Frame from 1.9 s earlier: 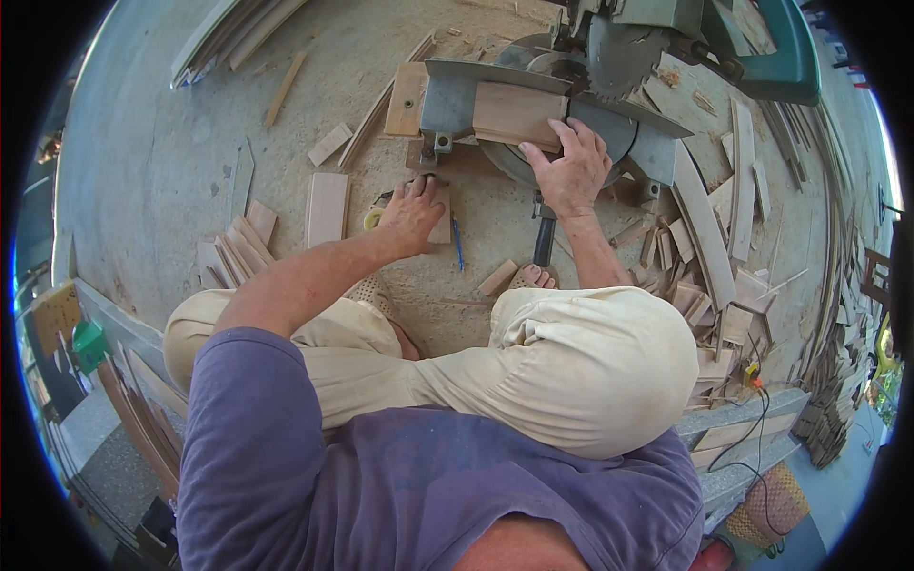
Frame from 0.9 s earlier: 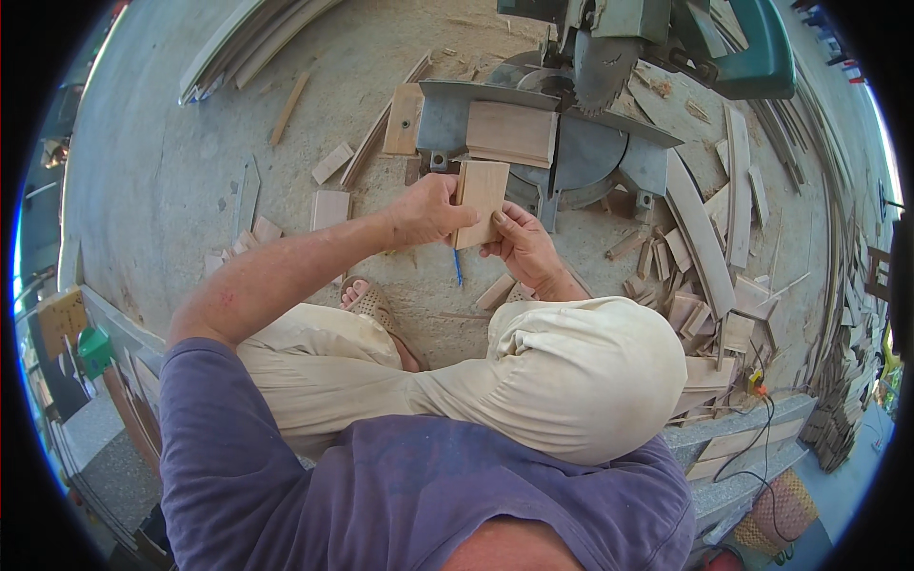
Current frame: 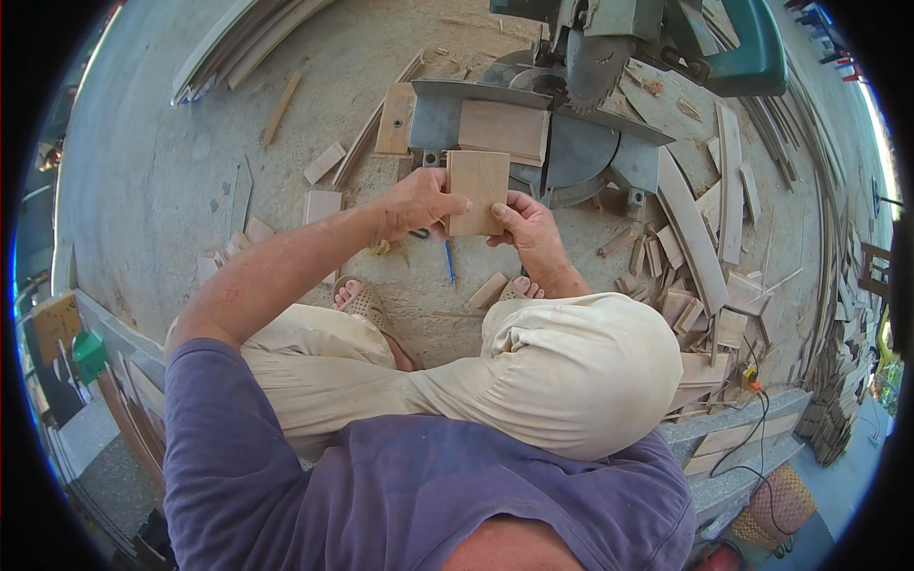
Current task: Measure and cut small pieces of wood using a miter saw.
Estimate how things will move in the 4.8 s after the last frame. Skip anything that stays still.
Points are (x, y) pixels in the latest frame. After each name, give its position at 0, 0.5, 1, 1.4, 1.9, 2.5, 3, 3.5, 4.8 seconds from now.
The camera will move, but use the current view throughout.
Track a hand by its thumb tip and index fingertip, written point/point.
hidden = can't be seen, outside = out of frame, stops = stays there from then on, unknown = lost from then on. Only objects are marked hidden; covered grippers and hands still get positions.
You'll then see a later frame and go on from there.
small light wood block: (477, 193) (492, 174) (499, 168) (511, 218) (504, 136) (502, 124) (504, 124) stops
short brown wood board: (504, 128) (504, 128) (504, 128) (504, 128) (504, 128) (476, 145) (475, 148) (486, 148) (489, 149)
left hand: (470, 202)/(470, 197) (474, 200)/(473, 194) (476, 167)/(472, 172) (477, 188)/(471, 196) (467, 146)/(448, 142) (474, 155)/(462, 141) (477, 152)/(464, 140) (474, 150)/(462, 135) (482, 161)/(473, 145)
right hand: (495, 204)/(488, 198) (500, 201)/(495, 189) (498, 199)/(495, 189) (509, 195)/(504, 176) (521, 183)/(534, 150) (519, 160)/(529, 134) (519, 159)/(533, 130) (518, 164)/(538, 132) (522, 167)/(554, 131)

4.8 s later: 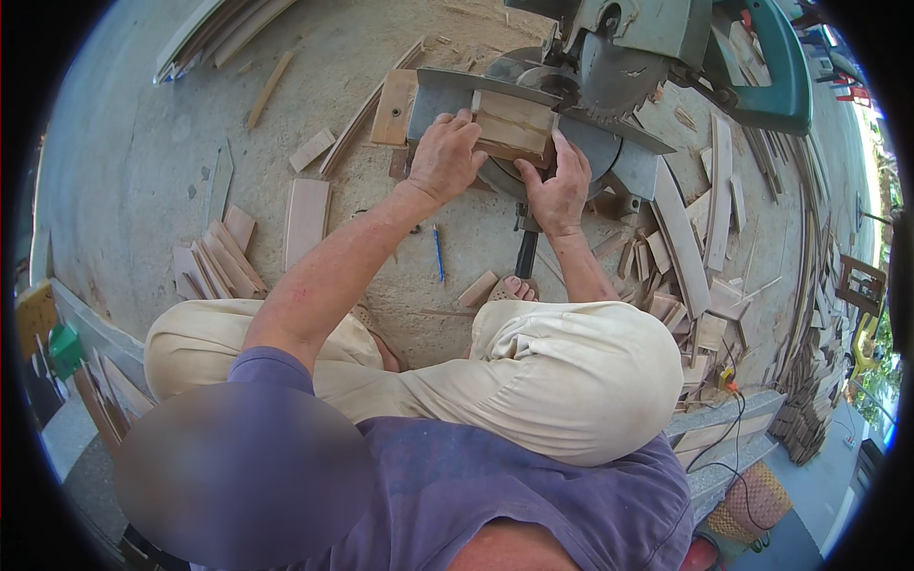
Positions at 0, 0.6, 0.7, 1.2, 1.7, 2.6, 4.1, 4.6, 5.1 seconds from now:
miter saw head with green handle: (660, 47) (660, 47) (660, 47) (660, 47) (660, 56) (635, 130) (632, 131) (623, 134) (651, 54)
left hand: (480, 157)/(473, 140) (484, 158)/(474, 142) (484, 159)/(475, 141) (485, 156)/(480, 157) (486, 158)/(478, 153) (491, 154)/(480, 154) (485, 150)/(483, 152) (490, 153)/(483, 152) (488, 160)/(486, 133)
right hand: (521, 166)/(557, 132) (529, 167)/(564, 132) (549, 159)/(580, 131) unknown

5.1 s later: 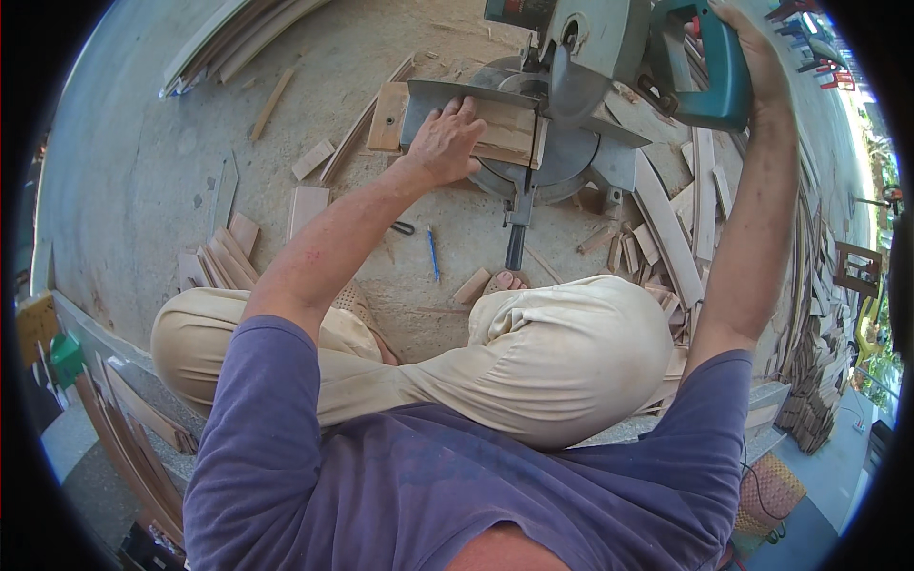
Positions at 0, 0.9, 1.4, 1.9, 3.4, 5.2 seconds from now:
small light wood block: (501, 130) (418, 182) (229, 413) (247, 421) (310, 390) (310, 390)
short brown wood board: (501, 154) (403, 204) (233, 412) (250, 420) (246, 439) (246, 439)
miter saw head with green handle: (617, 51) (621, 39) (612, 16) stops
left hand: (475, 163)/(473, 138) (377, 221)/(367, 201) (252, 421)/(252, 433) (263, 426)/(258, 437) (252, 365)/(254, 369) (224, 309)/(208, 337)
right hand: (708, 5)/(688, 4) (722, 12)/(712, 11) unknown

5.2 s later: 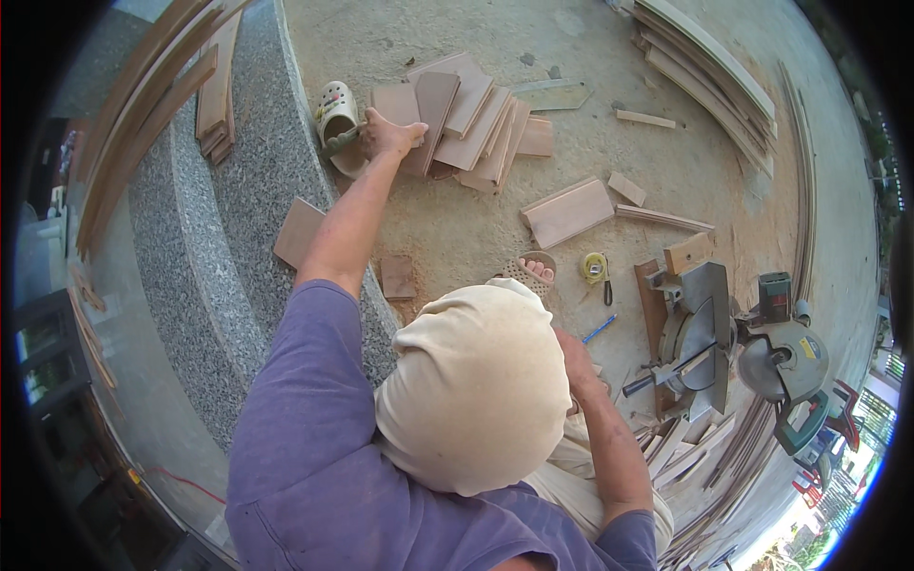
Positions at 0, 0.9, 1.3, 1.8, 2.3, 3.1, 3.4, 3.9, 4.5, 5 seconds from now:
wide brown wood board: (396, 110) (561, 193) (682, 295) (675, 339) (654, 337) (642, 341) (666, 347) (747, 400) (733, 401) (681, 323)
left hand: (421, 129)/(369, 117) (541, 210)/(547, 187) (648, 297)/(656, 279) (650, 310)/(653, 302) (625, 306)/(631, 302) (614, 309)/(617, 303) (640, 307)/(641, 304) (733, 358)/(730, 352) (722, 368)/(718, 359) (662, 295)/(658, 292)
right hand: (535, 356)/(544, 332) (570, 275)/(563, 267) (668, 326)/(664, 320) (671, 362)/(674, 347) (645, 360)/(656, 342) (624, 362)/(627, 349) (645, 369)/(651, 357) (704, 414)/(711, 397) (690, 408)/(699, 393) (661, 361)/(663, 355)

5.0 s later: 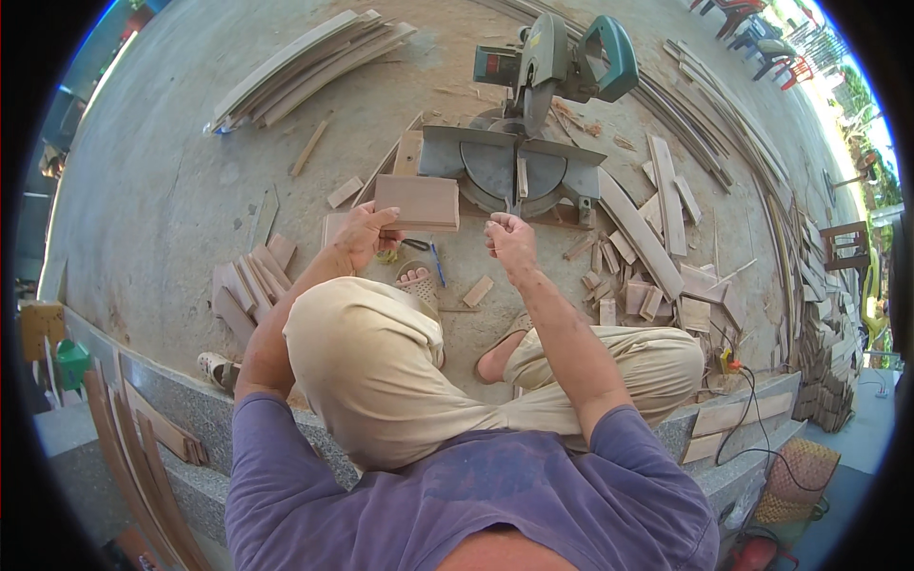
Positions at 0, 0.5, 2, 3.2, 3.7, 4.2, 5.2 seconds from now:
small light wood block: hidden hidden (327, 399) (356, 231) (505, 166) (527, 173) (486, 160)
wide brown wood board: (417, 203) (482, 171) (478, 159) (478, 159) (478, 159) (482, 164) (484, 181)
thin wood offcut strip: (523, 177) (536, 184) hidden (543, 249) stops
left hand: (398, 209)/(401, 209) (470, 177)/(470, 180) (370, 395)/(356, 394) (372, 257)/(355, 235) (467, 183)/(459, 181) stops
right hand: (489, 219)/(494, 212) (541, 202)/(552, 200) (536, 190)/(541, 178) (418, 236)/(415, 238) (481, 185)/(483, 182) (526, 209)/(547, 185) (498, 188)/(501, 167)

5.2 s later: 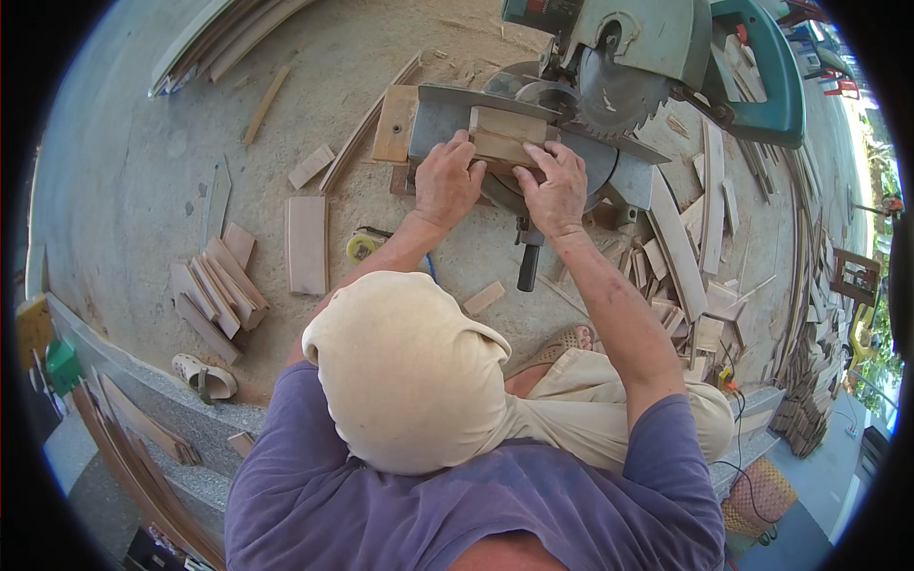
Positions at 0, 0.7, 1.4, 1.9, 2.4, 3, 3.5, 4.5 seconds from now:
wide brown wood board: (503, 166) (505, 166) (512, 168) (526, 170) stops
miter saw head with green handle: (654, 57) (654, 57) (654, 57) (654, 57) (650, 93) (638, 161) (645, 155) (642, 152)
left hand: (482, 166)/(471, 158) (484, 169)/(474, 154) (488, 176)/(482, 166) (487, 175)/(479, 165) (485, 174)/(472, 162) (488, 168)/(479, 162) (488, 148)/(488, 172) (497, 143)/(482, 157)
right hand: (521, 174)/(529, 147) (526, 173)/(537, 148) (535, 175)/(545, 151) (586, 161)/(596, 145) unknown

